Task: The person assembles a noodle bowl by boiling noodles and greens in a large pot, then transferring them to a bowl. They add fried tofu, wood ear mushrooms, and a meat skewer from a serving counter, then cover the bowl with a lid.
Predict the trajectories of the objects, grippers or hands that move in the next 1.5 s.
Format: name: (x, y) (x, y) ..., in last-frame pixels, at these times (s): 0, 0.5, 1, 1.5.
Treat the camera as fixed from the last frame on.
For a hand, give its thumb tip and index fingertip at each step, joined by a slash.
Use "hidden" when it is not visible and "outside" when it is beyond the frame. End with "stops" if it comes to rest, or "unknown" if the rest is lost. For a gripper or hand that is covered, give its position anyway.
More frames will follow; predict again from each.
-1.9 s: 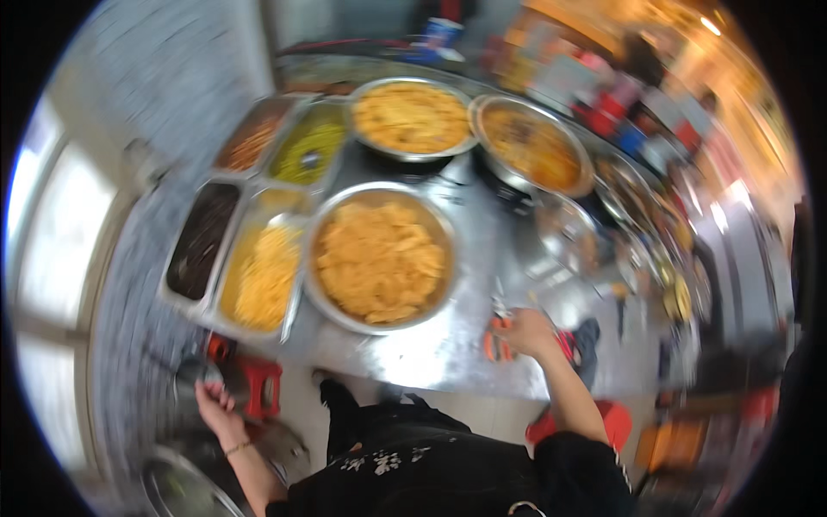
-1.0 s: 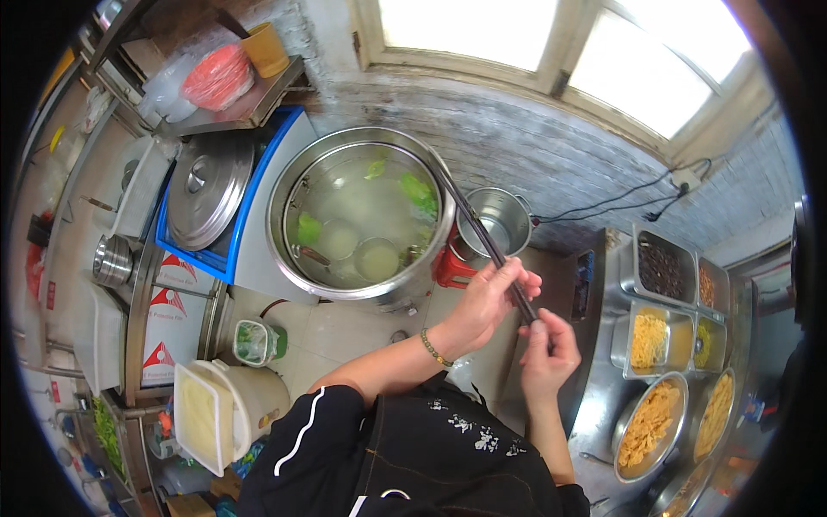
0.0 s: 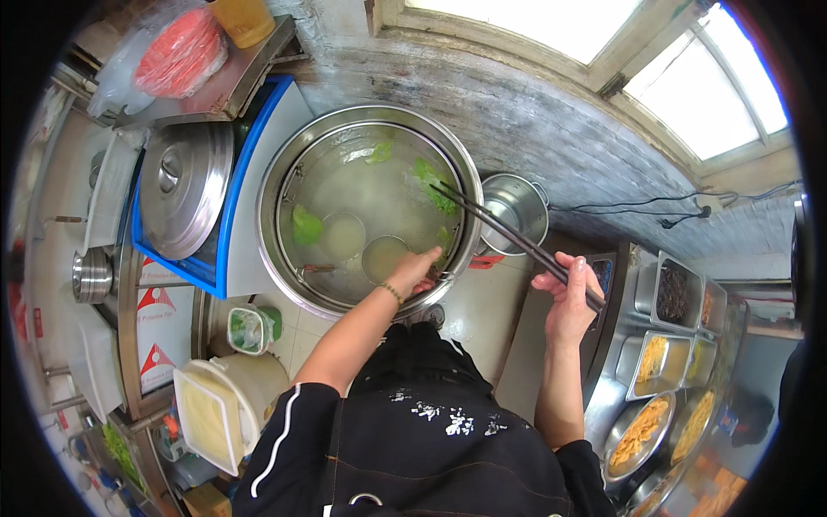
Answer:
long dark chopsticks: (519, 242) (497, 244) (464, 205) (421, 244)
left hand: (436, 251)/(432, 266) (411, 269)/(402, 275) (391, 291)/(379, 293) (381, 289)/(379, 294)
right hand: (583, 258)/(562, 254) (511, 244)/(506, 242) (466, 206)/(468, 204) (423, 241)/(427, 239)

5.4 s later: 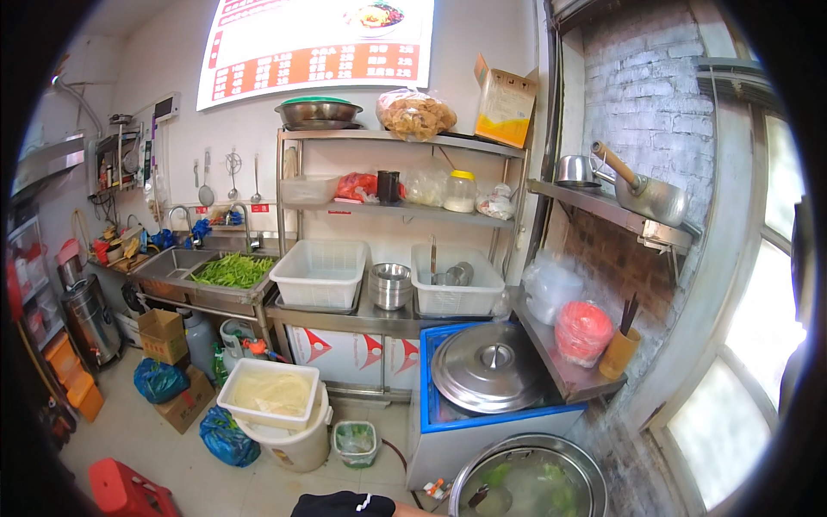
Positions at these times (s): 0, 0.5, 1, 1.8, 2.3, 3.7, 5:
long dark chopsticks: hidden hidden outside outside outside (517, 511) (523, 515)
wood-handled noodle strainer: hidden hidden outside outside outside hidden (549, 501)
wood-handled noodle strainer: (494, 501) (494, 501) (494, 501) (494, 501) (494, 501) (509, 496) (515, 502)
right hand: outside outside outside outside outside (522, 515)/(522, 515) outside/(524, 516)

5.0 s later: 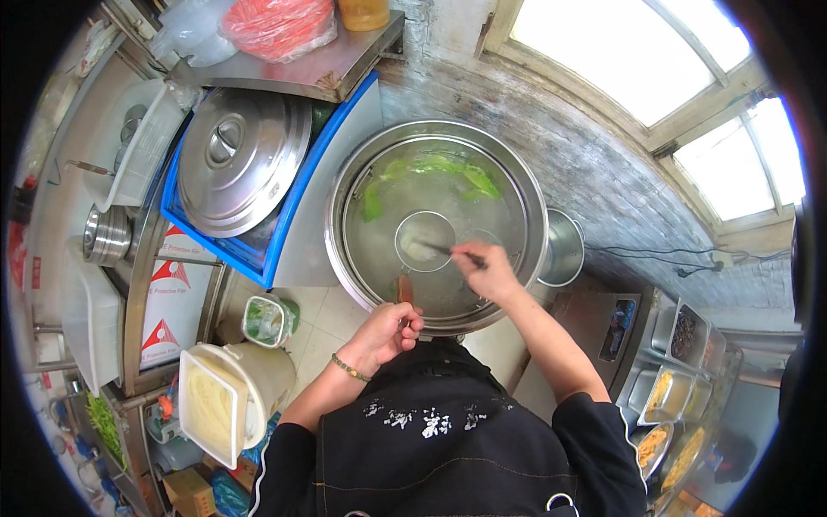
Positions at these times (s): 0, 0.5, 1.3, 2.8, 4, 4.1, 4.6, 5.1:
long dark chopsticks: (452, 253) (457, 247) (456, 235) (560, 234) (497, 391) (467, 374) hidden hidden
wood-handled noodle strainer: (425, 240) (420, 236) (416, 244) (400, 232) (398, 271) (396, 265) (339, 252) (290, 238)
left hand: (417, 311)/(422, 309) (410, 309)/(413, 308) (395, 320)/(401, 318) (401, 280)/(401, 284) (437, 320)/(431, 333) (442, 317)/(432, 335) (127, 234)/(133, 239) (97, 248)/(98, 254)
right hand: (456, 257)/(454, 252) (459, 254)/(456, 248) (468, 240)/(467, 233) (610, 218)/(587, 227) (456, 312)/(453, 337) (434, 293)/(429, 320) (369, 268)/(368, 286) (302, 252)/(311, 264)

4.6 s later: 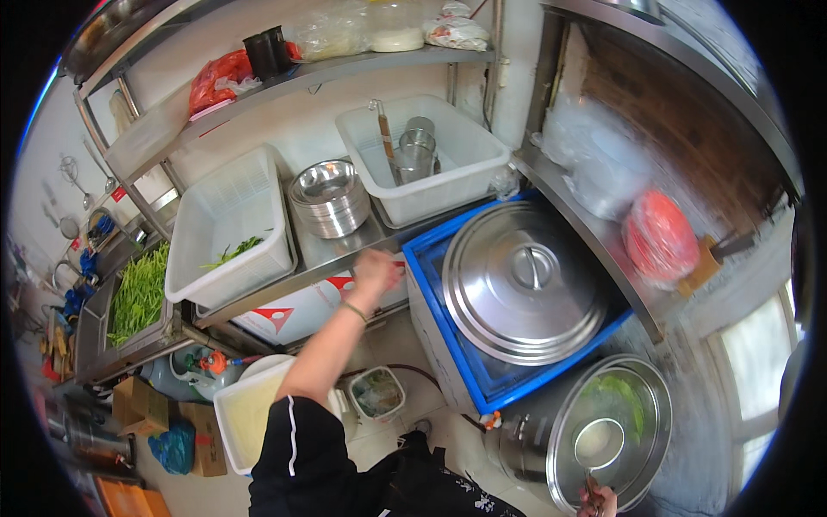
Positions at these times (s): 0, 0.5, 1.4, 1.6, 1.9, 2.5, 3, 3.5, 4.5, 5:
long dark chopsticks: hidden hidden outside outside outside outside outside hidden hidden (482, 297)
wood-handled noodle strainer: (598, 443) (592, 425) (654, 421) (604, 451) (610, 446) (620, 441) (628, 389) (639, 270) (474, 199) (458, 142)
stainless steel bowl: (323, 184) (328, 186) (509, 395) (540, 431) (545, 445) (560, 446) (598, 449) (534, 366) (429, 262) (426, 266)
left hand: (393, 250)/(384, 254) (313, 201)/(306, 206) (462, 397)/(467, 387) (501, 429)/(505, 420) (514, 443)/(519, 425) (540, 446)/(540, 435) (573, 446)/(578, 433) (492, 374)/(503, 353) (404, 280)/(405, 269) (396, 284)/(398, 274)
right hand: (606, 463)/(590, 471) (592, 435)/(580, 442) (595, 507)/(588, 510) outside outside outside (578, 515)/outside (574, 449)/(589, 447) (484, 315)/(497, 311) (468, 225)/(471, 230)

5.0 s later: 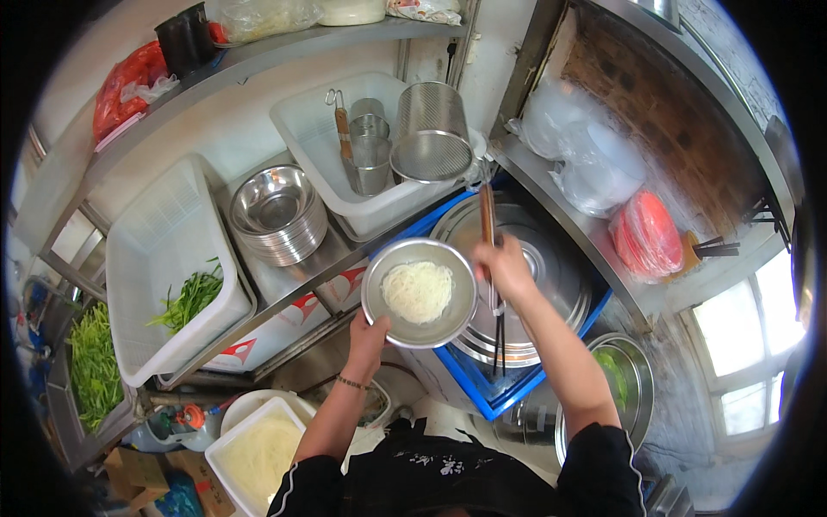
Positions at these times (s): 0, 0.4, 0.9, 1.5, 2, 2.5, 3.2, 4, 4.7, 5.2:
long dark chopsticks: (500, 333) (488, 249) (658, 369) (640, 405) (623, 385) (611, 385) (593, 386) (620, 409) (653, 437) (630, 405)
wood-handled noodle strainer: (432, 133) (409, 144) stops
stainless steel bowl: (419, 292) (405, 321) (491, 352) (538, 406) (555, 409) (543, 411) (543, 419) (551, 413) (579, 403) (547, 401)
green lettuce leaves: (612, 372) (612, 372) (612, 372) (612, 372) (600, 366) (596, 374) (581, 374) (588, 382) (576, 399) (540, 392)
left hand: (386, 318)/(384, 303) (370, 340)/(373, 331) (452, 359)/(456, 356) (512, 414)/(515, 413) (530, 415)/(533, 412) (515, 418)/(518, 415) (515, 424)/(519, 422) (524, 416)/(529, 413) (555, 406)/(557, 402) (521, 408)/(524, 405)
right hand: (474, 251)/(476, 255) (466, 159)/(458, 188) (691, 366)/(677, 372) (647, 402)/(646, 402) (636, 390)/(632, 388) (621, 395)/(621, 384) (600, 383)/(596, 383) (639, 419)/(632, 418) (663, 439)/(662, 432) (641, 410)/(640, 401)

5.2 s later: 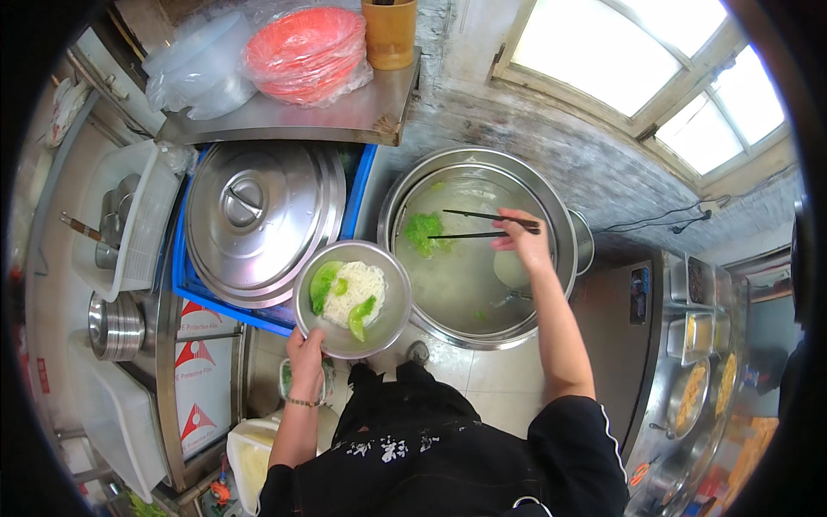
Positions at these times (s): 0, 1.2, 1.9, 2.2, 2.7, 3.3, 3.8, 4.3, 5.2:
long dark chopsticks: (486, 225) (502, 216) (493, 240) (510, 242) (512, 238) (460, 230) (470, 229) (523, 239) (545, 259)
stainless steel bowl: (353, 299) (371, 294) (360, 298) (358, 298) (378, 277) (348, 295) (350, 305) (379, 299) (416, 280)
green lettuce leaves: (339, 295) (357, 290) (348, 303) (347, 303) (367, 281) (342, 302) (344, 312) (372, 304) (411, 283)
green lettuce leaves: (423, 230) (440, 220) (351, 313) (350, 312) (369, 290) (341, 309) (341, 316) (369, 309) (404, 290)
green lettuce leaves: hidden (459, 244) (461, 245) (460, 238) (432, 238) (368, 312) (368, 323) (394, 320) (430, 301)
green lettuce leaves: hidden (427, 235) (427, 235) (427, 235) (427, 235) (427, 235) (424, 232) (461, 229) (445, 252)
left hand: (322, 328)/(323, 322) (337, 323)/(341, 317) (330, 327)/(330, 324) (330, 328)/(331, 324) (348, 306)/(350, 299) (321, 328)/(319, 325) (320, 336)/(321, 337) (337, 320)/(340, 327) (378, 303)/(384, 300)
right hand: (507, 222)/(500, 211) (556, 207)/(541, 211) (500, 230)/(497, 229) (545, 231)/(538, 235) (576, 229)/(562, 228) (469, 223)/(465, 215) (502, 216)/(496, 219) (559, 231)/(549, 233) (591, 252)/(577, 246)

